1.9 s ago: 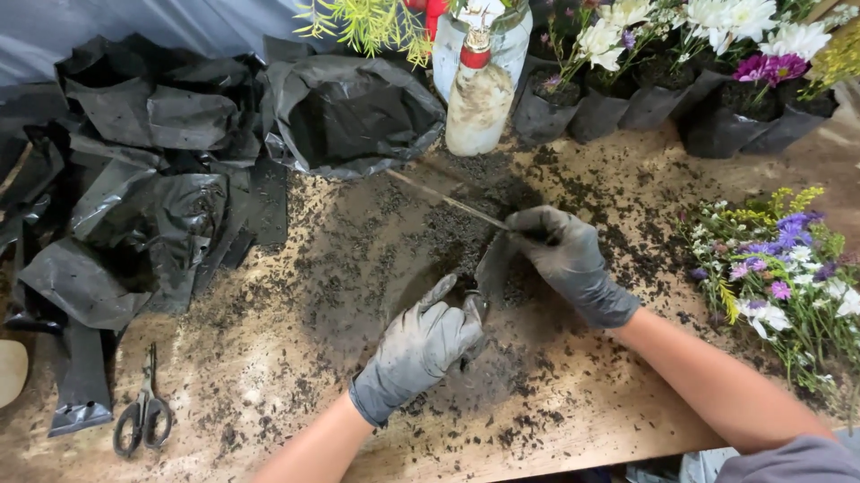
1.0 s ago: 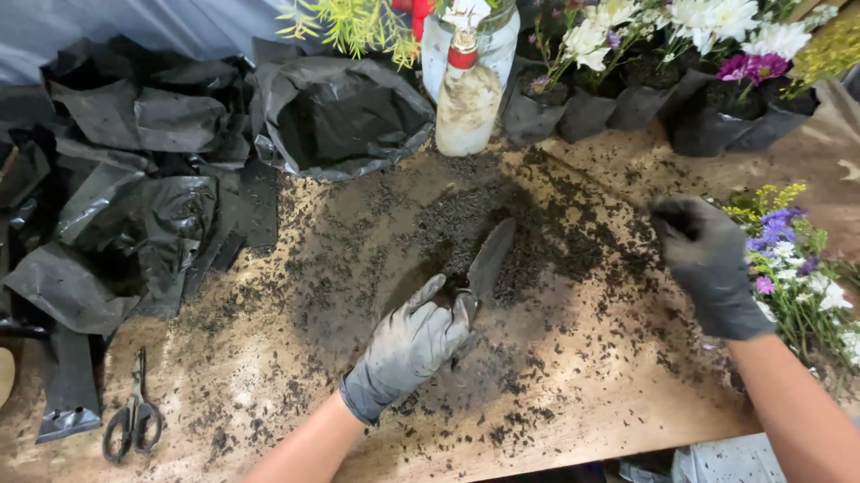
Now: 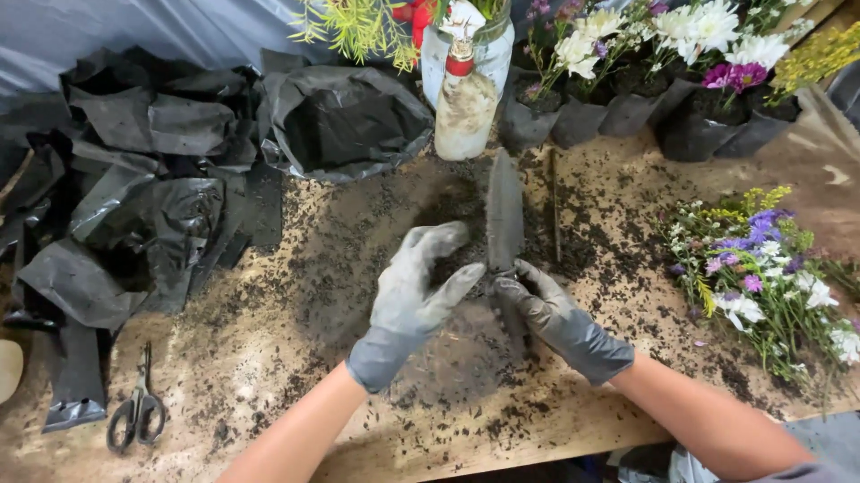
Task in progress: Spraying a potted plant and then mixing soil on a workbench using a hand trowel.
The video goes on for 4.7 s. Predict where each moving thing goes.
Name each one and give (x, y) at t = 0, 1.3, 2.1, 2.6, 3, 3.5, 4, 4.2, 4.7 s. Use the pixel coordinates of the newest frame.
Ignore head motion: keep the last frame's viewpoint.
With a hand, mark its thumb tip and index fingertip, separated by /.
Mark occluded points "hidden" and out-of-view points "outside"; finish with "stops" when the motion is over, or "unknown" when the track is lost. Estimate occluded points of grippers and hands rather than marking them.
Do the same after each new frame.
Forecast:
metal hand trowel: (504, 239) (551, 176) (589, 191) (518, 254) (553, 179) (588, 216) (501, 243) (467, 241) (507, 208)
pile of dark soil: (468, 228) (468, 228) (468, 228) (477, 258) (473, 262) (473, 262) (472, 250) (457, 265) (455, 257)
left hand: (481, 270)/(463, 233) (456, 271)/(444, 258) (443, 242)/(423, 224) (398, 241)/(424, 208) (444, 250)/(435, 252) (420, 273)/(427, 250) (395, 267)/(416, 244) (386, 254)/(370, 233) (407, 237)/(401, 227)
right hand: (493, 291)/(498, 268) (567, 193)/(565, 194) (601, 236)/(624, 229) (556, 267)/(539, 229) (556, 213)/(581, 212) (621, 243)/(633, 212) (537, 279)/(530, 254) (529, 295)/(511, 233) (537, 268)/(534, 228)

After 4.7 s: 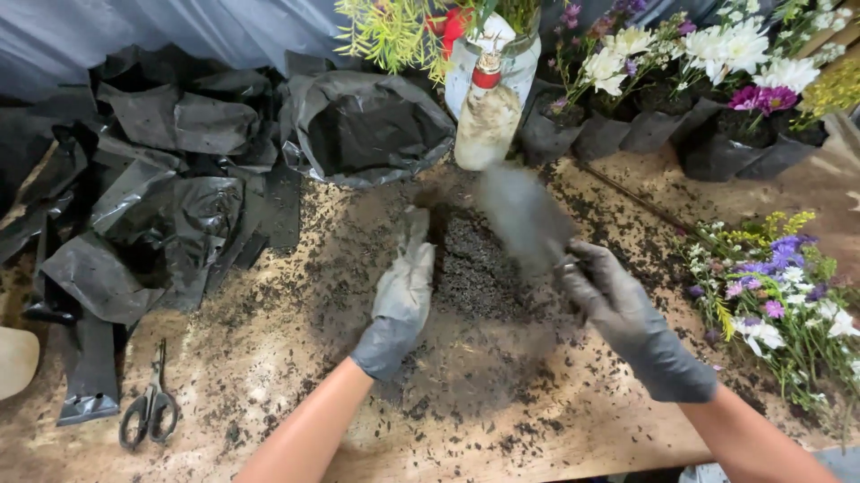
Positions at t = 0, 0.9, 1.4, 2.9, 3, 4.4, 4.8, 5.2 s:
metal hand trowel: (532, 223) (484, 255) (391, 403) (492, 260) (529, 239) (486, 269) (501, 245) (481, 263)
pile of dark soil: (476, 268) (463, 238) (455, 256) (463, 268) (472, 262) (470, 284) stops
left hand: (428, 246)/(421, 234) (348, 209)/(369, 196) (295, 193)/(305, 174) (421, 220)/(396, 217) (437, 205)/(409, 202) (434, 245)/(416, 235) (434, 247)/(417, 238) (429, 250)/(413, 244)
right hand: (561, 284)/(559, 243) (539, 307)/(528, 265) (441, 386)/(424, 378) (537, 306)/(533, 280) (560, 315)/(560, 268) (523, 308)/(517, 276) (543, 281)/(533, 260) (535, 295)/(520, 269)

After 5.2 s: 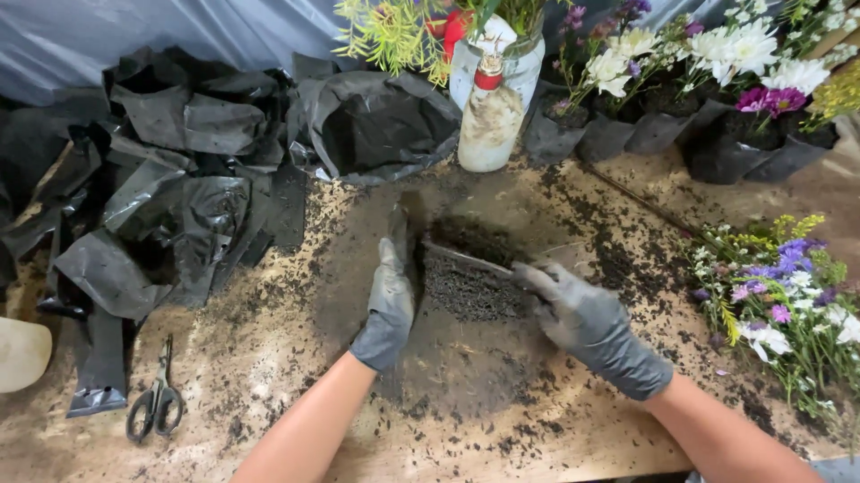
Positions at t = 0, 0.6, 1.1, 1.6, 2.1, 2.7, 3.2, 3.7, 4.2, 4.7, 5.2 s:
metal hand trowel: (484, 264) (515, 240) (532, 223) (480, 216) (500, 220) (503, 234) (498, 237) (495, 246) (524, 186) (558, 201) (516, 246)
pile of dark soil: (473, 279) (475, 273) (475, 279) (475, 280) (474, 275) (479, 274) (470, 276) (475, 280) (497, 233) (482, 274) (492, 282)
left hand: (432, 251)/(416, 244) (433, 249)/(419, 245) (434, 249)/(422, 239) (446, 263)/(438, 211) (430, 232)/(411, 211) (440, 257)/(426, 262) (415, 245)/(403, 263) (408, 266)/(410, 230) (442, 195)/(430, 184) (441, 258)/(434, 251) (458, 254)/(442, 243)
right hand: (537, 297)/(522, 271) (534, 290)/(536, 265) (567, 280)/(574, 229) (504, 231)/(497, 203) (533, 260)/(528, 213) (528, 281)/(536, 245) (545, 267)/(530, 232) (541, 281)/(538, 249) (557, 230)/(574, 182) (577, 239)/(590, 208) (582, 265)/(556, 227)

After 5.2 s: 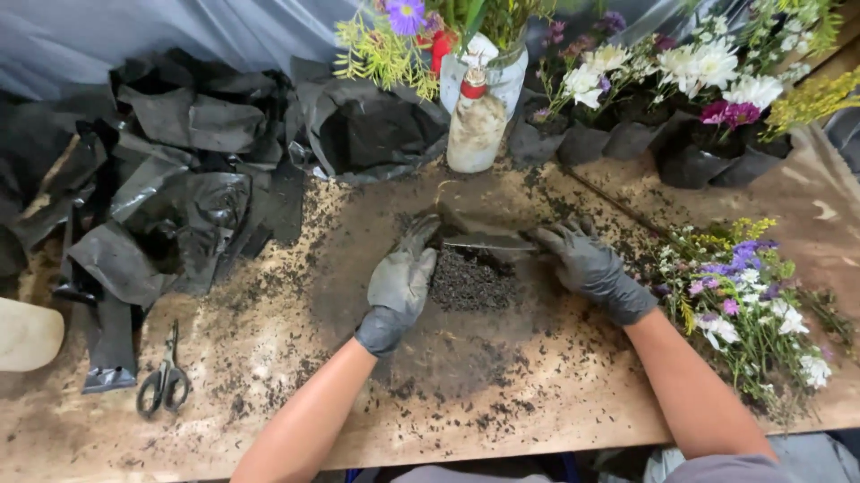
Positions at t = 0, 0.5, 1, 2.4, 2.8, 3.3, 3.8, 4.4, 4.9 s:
metal hand trowel: (497, 244) (499, 283) (486, 303) (453, 273) (504, 228) (538, 210) (491, 230) (484, 273) (464, 286)
pile of dark soil: (473, 276) (462, 271) (467, 278) (454, 259) (457, 261) (463, 264) (453, 264) (455, 280) (450, 256)
left hand: (441, 251)/(428, 241) (425, 251)/(417, 252) (432, 257)/(425, 261) (383, 238)/(376, 220) (400, 238)/(392, 240) (416, 247)/(411, 245) (411, 229)/(398, 230) (427, 246)/(416, 250) (365, 222)/(405, 209)
right hand: (556, 263)/(534, 227) (535, 276)/(524, 253) (517, 282)/(507, 267) (478, 314)/(482, 297) (506, 286)/(522, 263) (547, 247)/(568, 200) (520, 283)/(516, 233) (531, 312)/(524, 303) (508, 313)/(512, 308)

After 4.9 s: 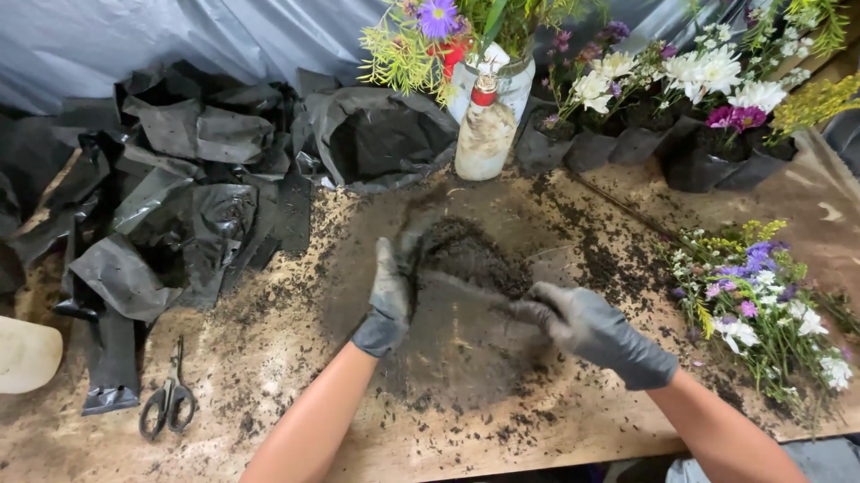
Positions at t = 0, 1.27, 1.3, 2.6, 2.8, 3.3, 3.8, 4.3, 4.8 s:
metal hand trowel: (481, 293) (473, 282) (473, 281) (556, 223) (566, 219) (527, 226) (510, 225) (511, 218) (585, 259)
pile of dark soil: (468, 262) (478, 262) (478, 261) (483, 266) (483, 266) (480, 272) (477, 271) (489, 273) (487, 277)
left hand: (381, 228)/(419, 215) (414, 225)/(409, 231) (413, 222)/(408, 227) (434, 249)/(423, 259) (449, 243)/(436, 252) (439, 243)/(426, 250) (433, 242)/(422, 245) (466, 274)/(452, 219) (460, 253)/(434, 232)
right hand: (529, 319)/(531, 314) (501, 328)/(507, 325) (502, 326)/(508, 321) (562, 264)/(581, 247) (580, 255)/(597, 245) (556, 267)/(566, 252) (541, 269)/(550, 249) (533, 268)/(546, 250) (604, 303)/(615, 281)

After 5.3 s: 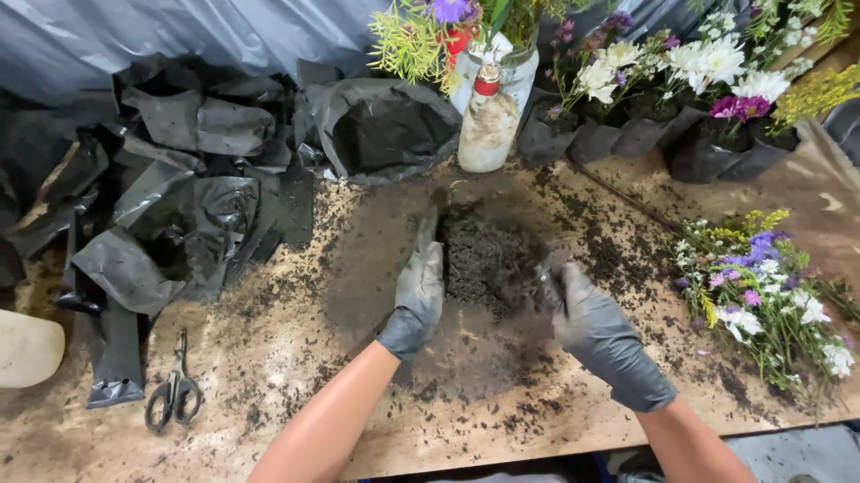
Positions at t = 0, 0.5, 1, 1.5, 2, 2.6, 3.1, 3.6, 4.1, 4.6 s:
metal hand trowel: (521, 255) (518, 215) (488, 212) (500, 266) (516, 327) (493, 270) (507, 235) (492, 225) (472, 258) (467, 269)
pile of dark soil: (484, 260) (475, 270) (471, 261) (467, 286) (476, 270) (467, 251) (469, 254) (464, 262) (469, 261) (488, 248)
left hand: (448, 237)/(435, 236) (434, 230)/(427, 234) (431, 232)/(403, 194) (405, 227)/(403, 205) (442, 246)/(432, 242) (423, 238)/(420, 232) (424, 239)/(423, 226) (421, 239)/(409, 229) (388, 215)/(396, 197) (348, 215)/(365, 197)
right hand: (552, 304)/(554, 285) (540, 252)/(549, 232) (525, 273)/(521, 237) (548, 317)/(544, 291) (571, 373)/(559, 356) (555, 306)/(555, 279) (529, 295)/(534, 276) (515, 283)/(520, 277) (514, 316)/(512, 294) (500, 314)/(503, 300)

